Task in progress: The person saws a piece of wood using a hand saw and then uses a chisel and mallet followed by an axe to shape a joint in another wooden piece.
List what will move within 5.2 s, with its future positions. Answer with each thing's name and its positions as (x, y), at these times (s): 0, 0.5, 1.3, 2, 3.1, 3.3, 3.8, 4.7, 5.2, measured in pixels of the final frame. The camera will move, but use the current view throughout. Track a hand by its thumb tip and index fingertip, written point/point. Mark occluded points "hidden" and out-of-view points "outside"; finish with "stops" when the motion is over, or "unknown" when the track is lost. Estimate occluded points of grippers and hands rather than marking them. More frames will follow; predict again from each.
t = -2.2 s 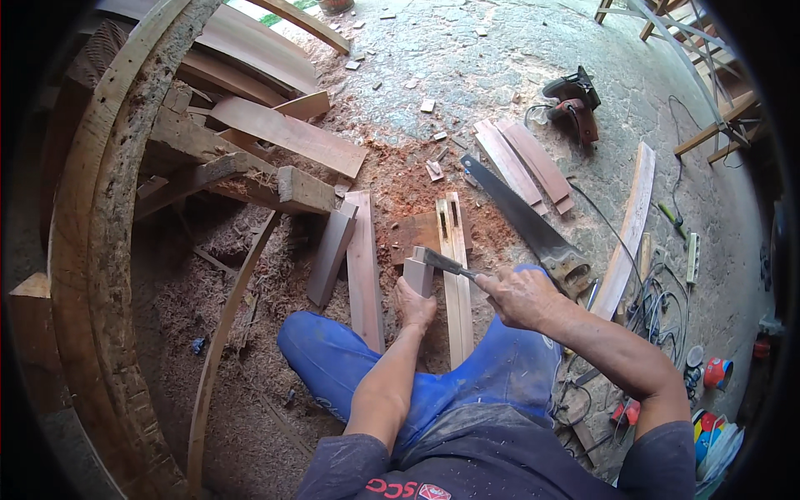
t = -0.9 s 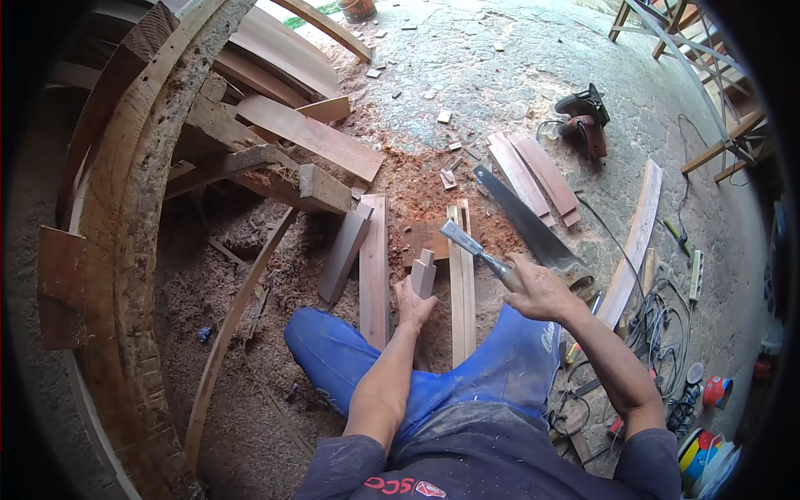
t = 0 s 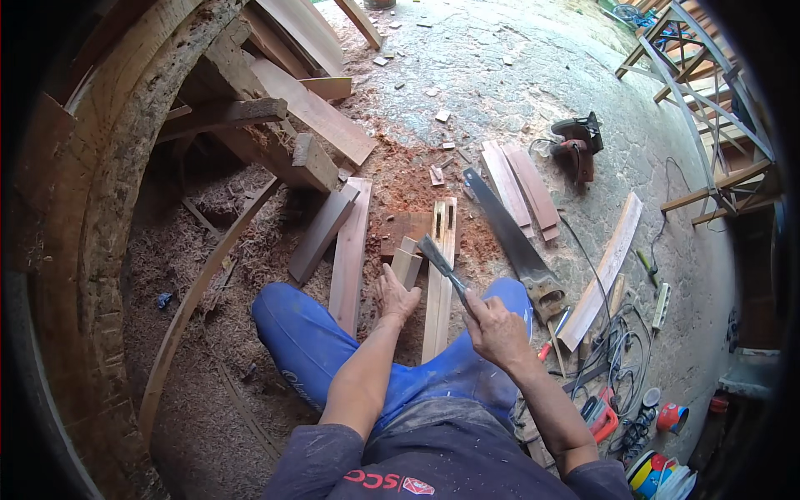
wide chisel: (452, 278) (449, 280) (447, 273) (447, 269) (448, 266) (450, 268) (451, 263) (459, 256) (474, 262)
short wooden piece with tenons: (402, 272) (407, 273) (404, 270) (407, 269) (405, 274) (405, 275) (406, 269) (403, 271) (353, 234)
left hand: (415, 289)/(381, 264) (421, 286)/(391, 267) (416, 284)/(389, 268) (419, 286)/(393, 270) (417, 288)/(392, 271) (416, 290)/(390, 273) (417, 286)/(391, 268) (413, 286)/(390, 270) (332, 235)/(343, 227)
right hand: (470, 319)/(470, 293) (465, 322)/(467, 296) (468, 309)/(462, 289) (471, 303)/(469, 286) (471, 291)/(464, 275) (479, 298)/(473, 283) (476, 293)/(467, 274) (485, 288)/(479, 266) (490, 313)/(496, 287)

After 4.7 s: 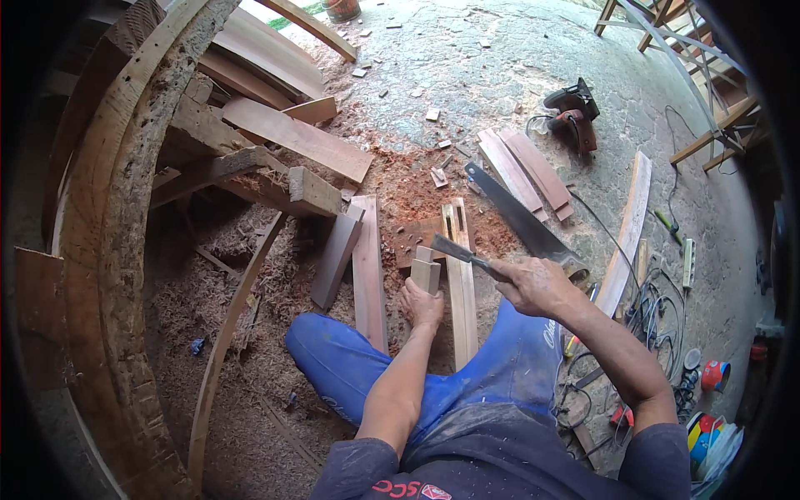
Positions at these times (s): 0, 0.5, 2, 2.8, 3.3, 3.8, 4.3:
wide chisel: (472, 259) (488, 262) (475, 280) (472, 279) (472, 280) (475, 275) (472, 283)
short wooden piece with tenons: (424, 279) (366, 254) (429, 280) (432, 278) (432, 278) (432, 283) (427, 280)
left hand: (436, 292)/(410, 280) (345, 259)/(355, 248) (446, 291)/(413, 281) stops
right hand: (503, 287)/(494, 265) (512, 312)/(515, 283) (501, 323)/(500, 292) (500, 317)/(496, 290) (499, 317)/(496, 291) (504, 307)/(502, 287) (494, 319)/(492, 295)

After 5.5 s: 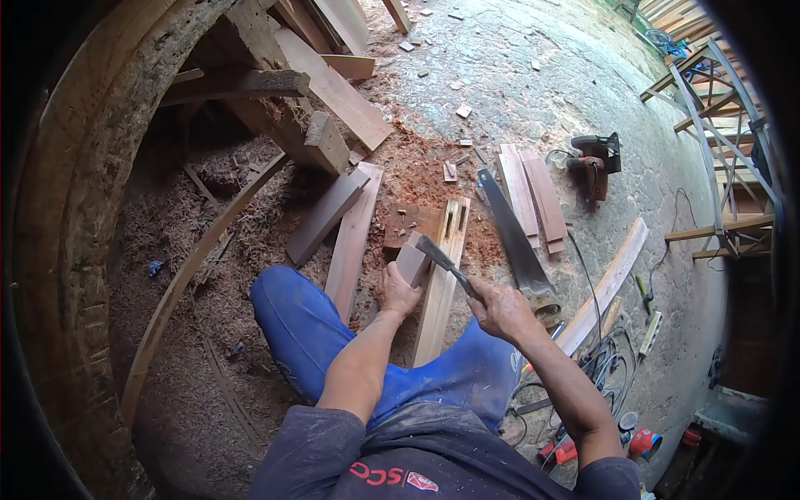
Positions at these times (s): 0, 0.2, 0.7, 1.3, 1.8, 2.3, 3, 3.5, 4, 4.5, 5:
wide chisel: (452, 269) (457, 266) (460, 268) (452, 263) (440, 258) (435, 252) (453, 252) (463, 273) (458, 284) (452, 286) (452, 292)
short wooden piece with tenons: (409, 265) (409, 263) (408, 266) (407, 265) (407, 266) (403, 266) (405, 267) (389, 258) (398, 270) (407, 269) (409, 276)
left hand: (418, 289)/(394, 268) (418, 283)/(395, 263) (415, 289)/(391, 268) (415, 292)/(391, 271) (416, 292)/(392, 270) (414, 291)/(391, 270) (414, 289)/(394, 268) (405, 277)/(367, 250) (410, 291)/(378, 264) (421, 286)/(389, 261) (417, 292)/(391, 265)
right hand: (472, 302)/(475, 291) (479, 297)/(480, 285) (483, 302)/(483, 288) (472, 297)/(472, 283) (458, 286)/(456, 273) (462, 289)/(459, 273) (472, 282)/(476, 259) (474, 328)/(486, 300) (469, 330)/(477, 303) (466, 330)/(472, 304) (468, 337)/(472, 312)

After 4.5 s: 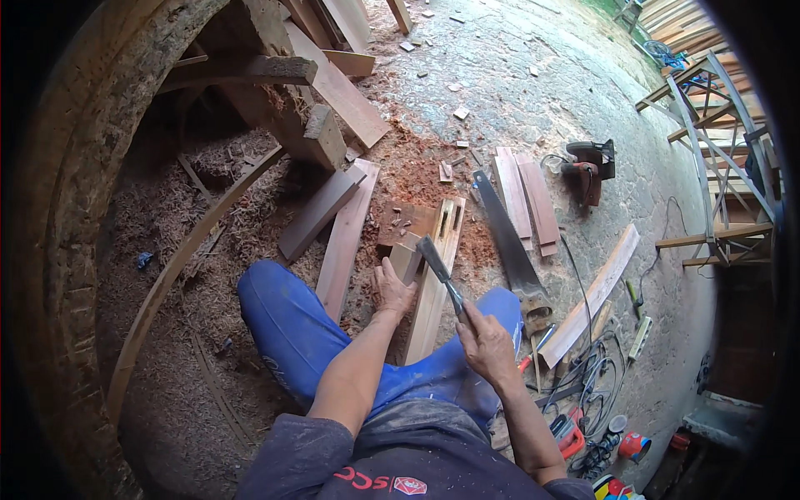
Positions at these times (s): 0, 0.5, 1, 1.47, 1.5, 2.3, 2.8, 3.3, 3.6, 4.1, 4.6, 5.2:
wide chisel: (448, 282) (447, 289) (444, 286) (443, 284) (443, 285) (443, 295) (441, 287) (446, 280) (447, 275) (452, 272) (443, 266) (447, 260)
right hand: (462, 327)/(467, 301) (463, 334)/(467, 309) (457, 327)/(462, 305) (459, 326)/(462, 301) (459, 327)/(461, 302) (461, 336)/(464, 311) (454, 329)/(458, 307) (464, 315)/(465, 299) (465, 307)/(464, 294) (472, 301)/(470, 289) (466, 289)/(463, 281) (472, 283)/(467, 274)

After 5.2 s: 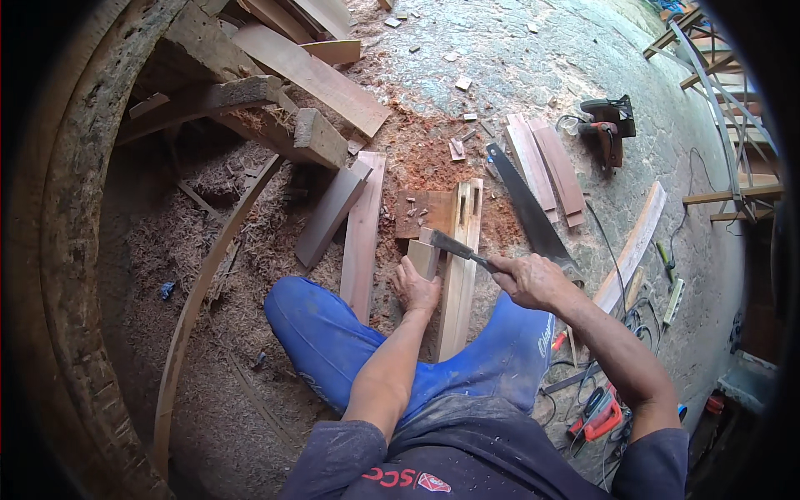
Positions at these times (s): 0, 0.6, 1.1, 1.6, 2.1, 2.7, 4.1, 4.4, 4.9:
wide chisel: (471, 255) (477, 258) (466, 256) (464, 254) (460, 253) (579, 304) (551, 371) stops
short wooden piece with tenons: (421, 261) (422, 266) (421, 267) (421, 266) (423, 266) (437, 252) (455, 183) (453, 175) (473, 173)
left hand: (435, 278)/(404, 258) (434, 284)/(405, 263) (434, 283)/(404, 264) (434, 280)/(402, 260) (437, 281)/(404, 261) (430, 232)/(423, 217) (429, 162)/(421, 145) (433, 165)/(427, 153) (457, 163)/(450, 151)
right hand: (499, 277)/(494, 267) (497, 276)/(492, 267) (489, 276)/(487, 269) (487, 266)/(485, 262) (483, 270)/(480, 265) (556, 343)/(564, 334) (509, 382)/(514, 371) (508, 375)/(510, 369) (507, 379)/(515, 375)

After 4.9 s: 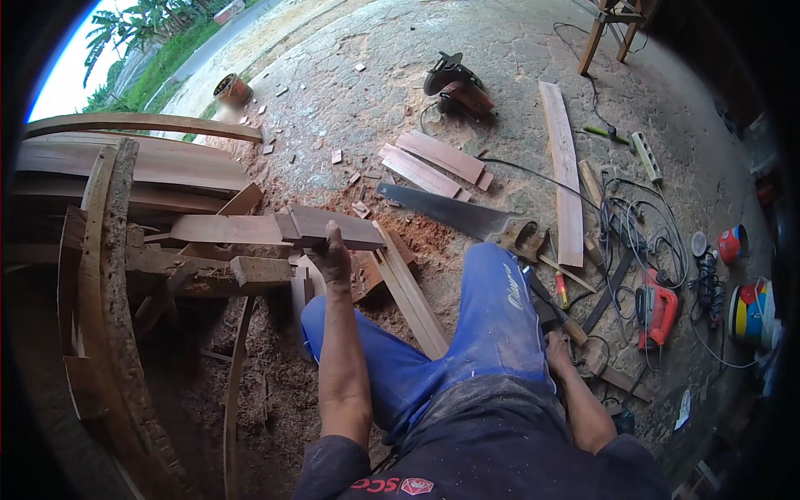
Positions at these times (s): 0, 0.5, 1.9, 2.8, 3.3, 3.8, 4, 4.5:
short wooden piece with tenons: (331, 229) (343, 214) (337, 216) (346, 231) (342, 213) (346, 221) (335, 217) (345, 219)
axe: (548, 320) (566, 349) (316, 173) (345, 185) (345, 183) (334, 192) (296, 140) (326, 180)
long pale mortised rail: (404, 297) (404, 297) (404, 297) (391, 305) (373, 315) stops
left hand: (335, 226)/(327, 221) (370, 199)/(335, 187) (370, 196)/(351, 180) (404, 290)/(404, 298) (372, 206)/(351, 188) (372, 207)/(355, 193) (372, 210)/(350, 194) (377, 211)/(361, 196)
right hand: (539, 347)/(546, 339) (557, 364)/(562, 356) (361, 197)/(343, 177) (390, 196)/(376, 181) (378, 200)/(370, 179) (371, 203)/(355, 182) (348, 191)/(334, 164) (367, 194)/(356, 175)

